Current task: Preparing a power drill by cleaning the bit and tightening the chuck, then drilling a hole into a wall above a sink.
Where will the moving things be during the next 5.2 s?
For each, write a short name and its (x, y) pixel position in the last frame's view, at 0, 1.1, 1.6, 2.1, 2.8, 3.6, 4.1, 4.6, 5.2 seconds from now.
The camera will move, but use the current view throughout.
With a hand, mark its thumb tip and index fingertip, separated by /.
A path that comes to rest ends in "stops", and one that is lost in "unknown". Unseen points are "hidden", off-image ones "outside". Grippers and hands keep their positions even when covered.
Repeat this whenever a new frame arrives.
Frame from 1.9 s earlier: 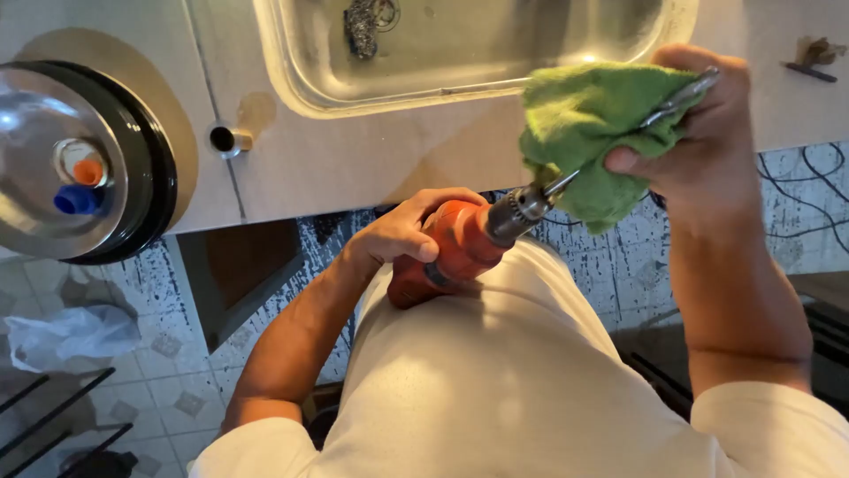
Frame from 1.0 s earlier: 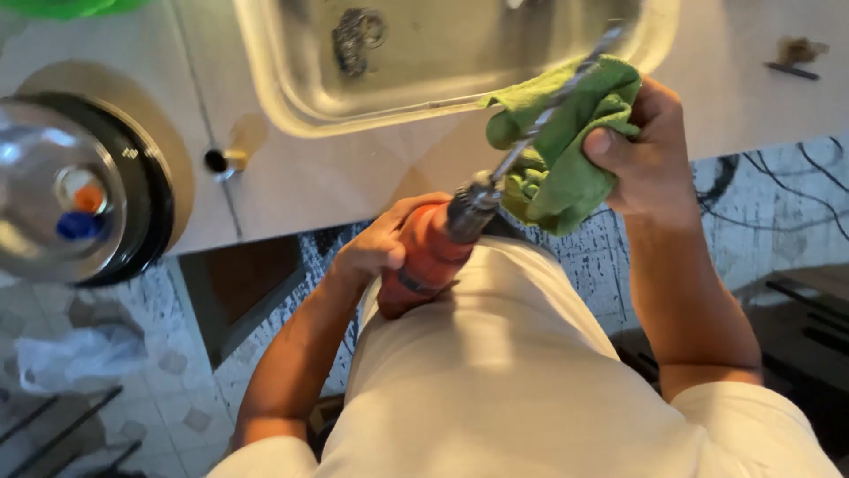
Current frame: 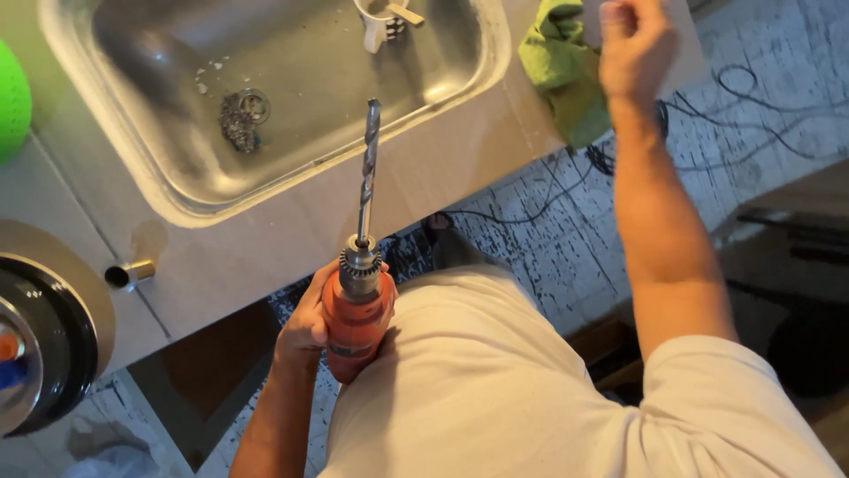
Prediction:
red power drill: (358, 308) (335, 313) (320, 317) (319, 312) (329, 291) (343, 303) (343, 319) (340, 346) (337, 361)
T-shaped metal chuck key: hidden (527, 110) (376, 240) (380, 227) (387, 219) (408, 230) (377, 269) (426, 274) (439, 298)
left hand: (314, 336)/(384, 270) (288, 351)/(368, 268) (275, 354)/(337, 272) (275, 344)/(340, 269) (286, 322)/(344, 254) (311, 332)/(358, 265) (312, 356)/(361, 275) (303, 386)/(360, 301) (302, 403)/(355, 314)
right hand: (605, 1)/(611, 7) (529, 107)/(533, 100) (372, 245)/(373, 239) (373, 227)/(374, 224) (386, 223)/(387, 219) (409, 238)/(411, 239) (402, 274)/(373, 313) (409, 320)/(426, 320) (467, 379)/(474, 328)

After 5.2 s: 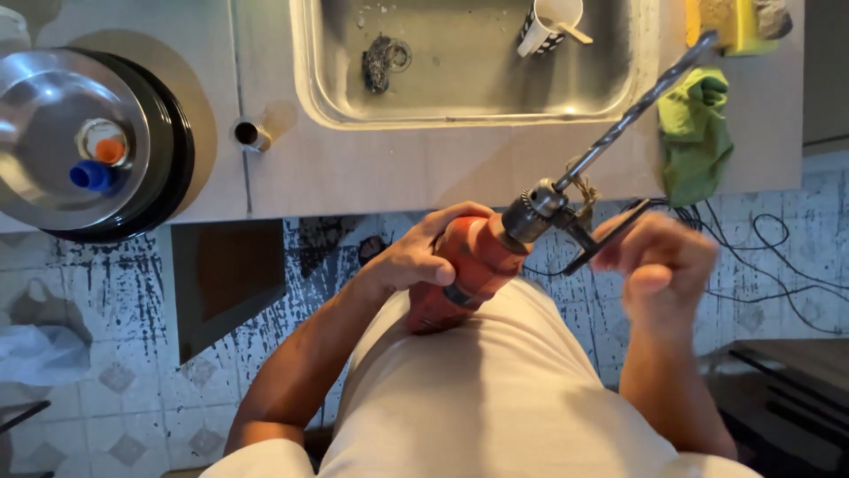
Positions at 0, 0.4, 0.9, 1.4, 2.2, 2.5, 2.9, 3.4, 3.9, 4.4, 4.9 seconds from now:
red power drill: (480, 256) (494, 267) (441, 275) (486, 292) (526, 276) (528, 272) (530, 262) (528, 276) (523, 277) (515, 275) (515, 275)
T-shaped metal chuck key: (588, 239) (610, 267) (530, 278) (602, 305) (652, 280) (652, 266) (646, 243) (646, 253) (621, 243) (607, 252) (604, 250)
left hand: (449, 274)/(501, 227) (470, 295)/(516, 253) (407, 284)/(466, 255) (452, 309)/(510, 265) (509, 296)/(541, 249) (514, 294)/(542, 241) (523, 282)/(533, 235) (520, 303)/(529, 247) (503, 297)/(528, 247) (509, 308)/(518, 252) (503, 295)/(516, 253)
right hand: (650, 286)/(620, 271) (564, 282)/(571, 290) (530, 250)/(538, 253) (710, 184)/(681, 187) (637, 316)/(668, 282) (681, 239)/(666, 280) (630, 268)/(660, 241) (689, 242)/(629, 269) (581, 329)/(594, 250) (586, 279)/(601, 270) (602, 306)/(608, 276)

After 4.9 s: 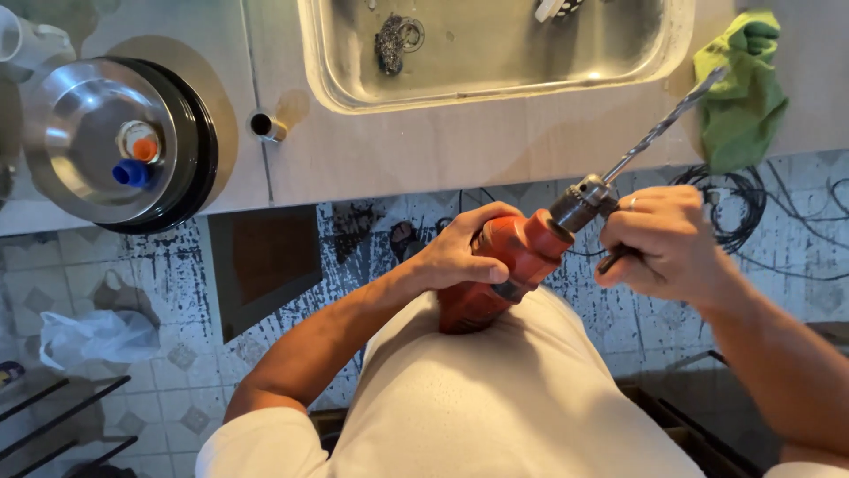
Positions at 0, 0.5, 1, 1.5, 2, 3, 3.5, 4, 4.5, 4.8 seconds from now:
red power drill: (521, 252) (526, 241) (512, 227) (506, 224) (492, 224) (520, 244) (511, 255) (512, 239) stops
T-shaped metal chuck key: (612, 223) (619, 200) (618, 195) (602, 187) (575, 186) (626, 216) (599, 197) (599, 180) (596, 182) (593, 185)
left hand: (506, 272)/(525, 230) (511, 257)/(525, 220) (497, 237)/(518, 208) (488, 235)/(511, 204) (471, 235)/(497, 204) (500, 269)/(521, 222) (513, 274)/(517, 233) (502, 254)/(514, 217) (499, 261)/(516, 215) (493, 256)/(514, 214)
right hand: (605, 282)/(619, 251) (602, 271)/(631, 247) (604, 247)/(599, 176) (594, 225)/(591, 165) (559, 227)/(559, 150) (617, 223)/(611, 197) (610, 242)/(589, 183) (610, 212)/(591, 161) (587, 208)/(610, 207) (575, 212)/(598, 199)

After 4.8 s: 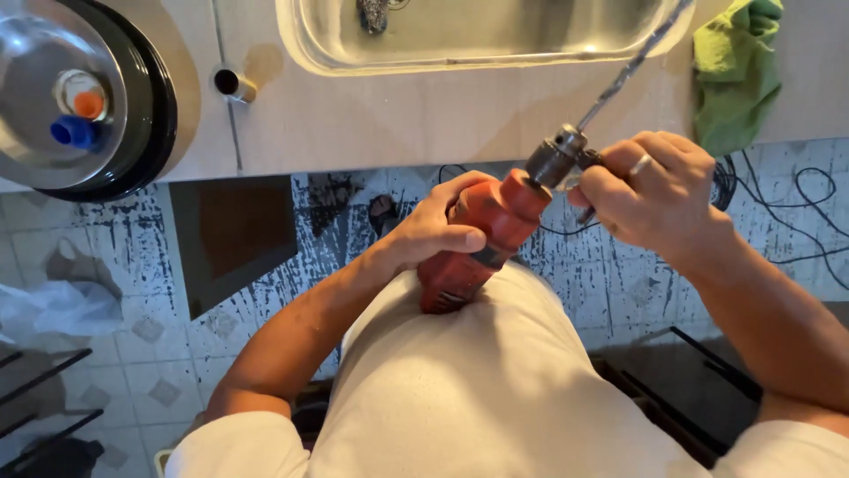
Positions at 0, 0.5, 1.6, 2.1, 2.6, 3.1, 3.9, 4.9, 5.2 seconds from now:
red power drill: (497, 219) (450, 212) (472, 205) (489, 204) (503, 201) (504, 207) (504, 204) (502, 197) (493, 198)
T-shaped metal chuck key: (590, 166) (600, 135) (591, 107) (590, 134) (601, 125) (609, 136) (601, 146) (609, 133) (577, 61)
left hand: (481, 239)/(504, 194) (418, 203)/(497, 200) (429, 210)/(515, 175) (459, 212)/(519, 174) (487, 226)/(504, 173) (494, 235)/(510, 175) (496, 241)/(509, 181) (487, 220)/(505, 169) (478, 232)/(511, 168)
right hand: (570, 194)/(594, 182) (589, 144)/(617, 126) (587, 117)/(577, 58) (587, 138)/(586, 121) (602, 113)/(601, 130) (614, 211)/(595, 167) (591, 195)/(597, 182) (572, 215)/(615, 170) (601, 154)/(548, 83)

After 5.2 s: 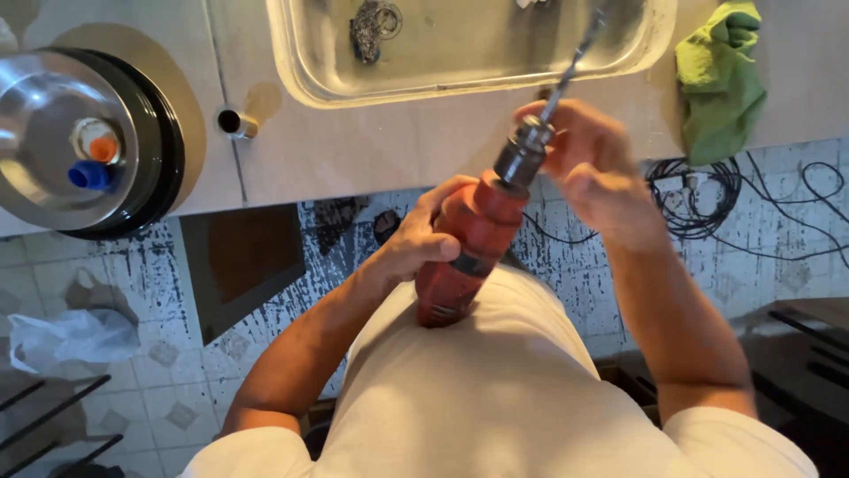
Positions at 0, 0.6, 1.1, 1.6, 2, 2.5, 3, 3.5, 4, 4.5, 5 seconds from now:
red power drill: (480, 223) (483, 231) (478, 235) (464, 224) (457, 232) (461, 205) (483, 224) (487, 230) (489, 237) stops
T-shaped metal chuck key: (547, 96) (523, 123) (525, 119) (592, 169) (547, 163) (569, 153) (577, 160) (577, 173) (568, 204) (581, 214) (580, 214)
left hand: (466, 258)/(497, 192) (463, 270)/(500, 200) (457, 277)/(498, 204) (434, 247)/(479, 193) (422, 252)/(489, 200) (444, 236)/(466, 179) (489, 259)/(472, 195) (495, 270)/(476, 202) (499, 272)/(481, 212) (495, 272)/(483, 219) (497, 273)/(486, 211)
right hand: (574, 182)/(524, 115) (553, 185)/(520, 144) (554, 197)/(514, 149) (599, 197)/(619, 171) (551, 174)/(574, 165) (573, 167)/(593, 154) (594, 162)/(590, 159) (587, 189)/(592, 175) (561, 220)/(557, 182) (567, 230)/(606, 232) (553, 233)/(626, 221)

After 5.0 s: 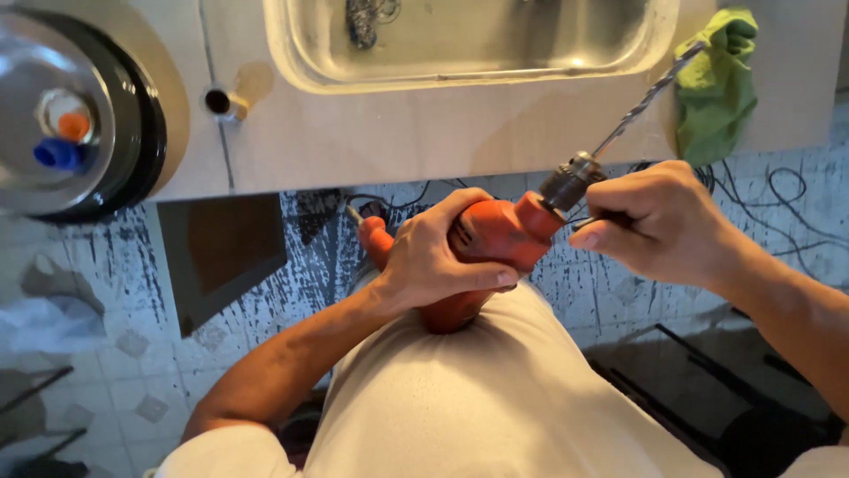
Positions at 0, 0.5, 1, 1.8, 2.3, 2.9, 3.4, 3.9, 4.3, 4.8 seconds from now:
red power drill: (504, 236) (495, 239) (495, 226) (479, 212) (455, 224) (453, 232) (455, 235) (454, 240) (452, 265) (456, 265)
T-shaped metal chuck key: (598, 216) (591, 211) (580, 192) (651, 161) (562, 164) (543, 164) (546, 164) (540, 177) (552, 215) (551, 219)
left hand: (511, 273)/(496, 209) (504, 271)/(488, 211) (503, 260)/(489, 197) (489, 247)/(489, 180) (416, 250)/(485, 194) (415, 266)/(479, 199) (421, 267)/(480, 206) (419, 294)/(489, 214) (409, 310)/(486, 227) (411, 309)/(489, 229)
right hand: (572, 235)/(643, 226) (565, 239)/(622, 236) (575, 197)/(565, 182) (668, 181)/(648, 215) (551, 174)/(576, 161) (538, 176)/(555, 170) (538, 167)/(557, 168) (505, 247)/(538, 190) (526, 322)/(545, 238) (529, 336)/(560, 242)

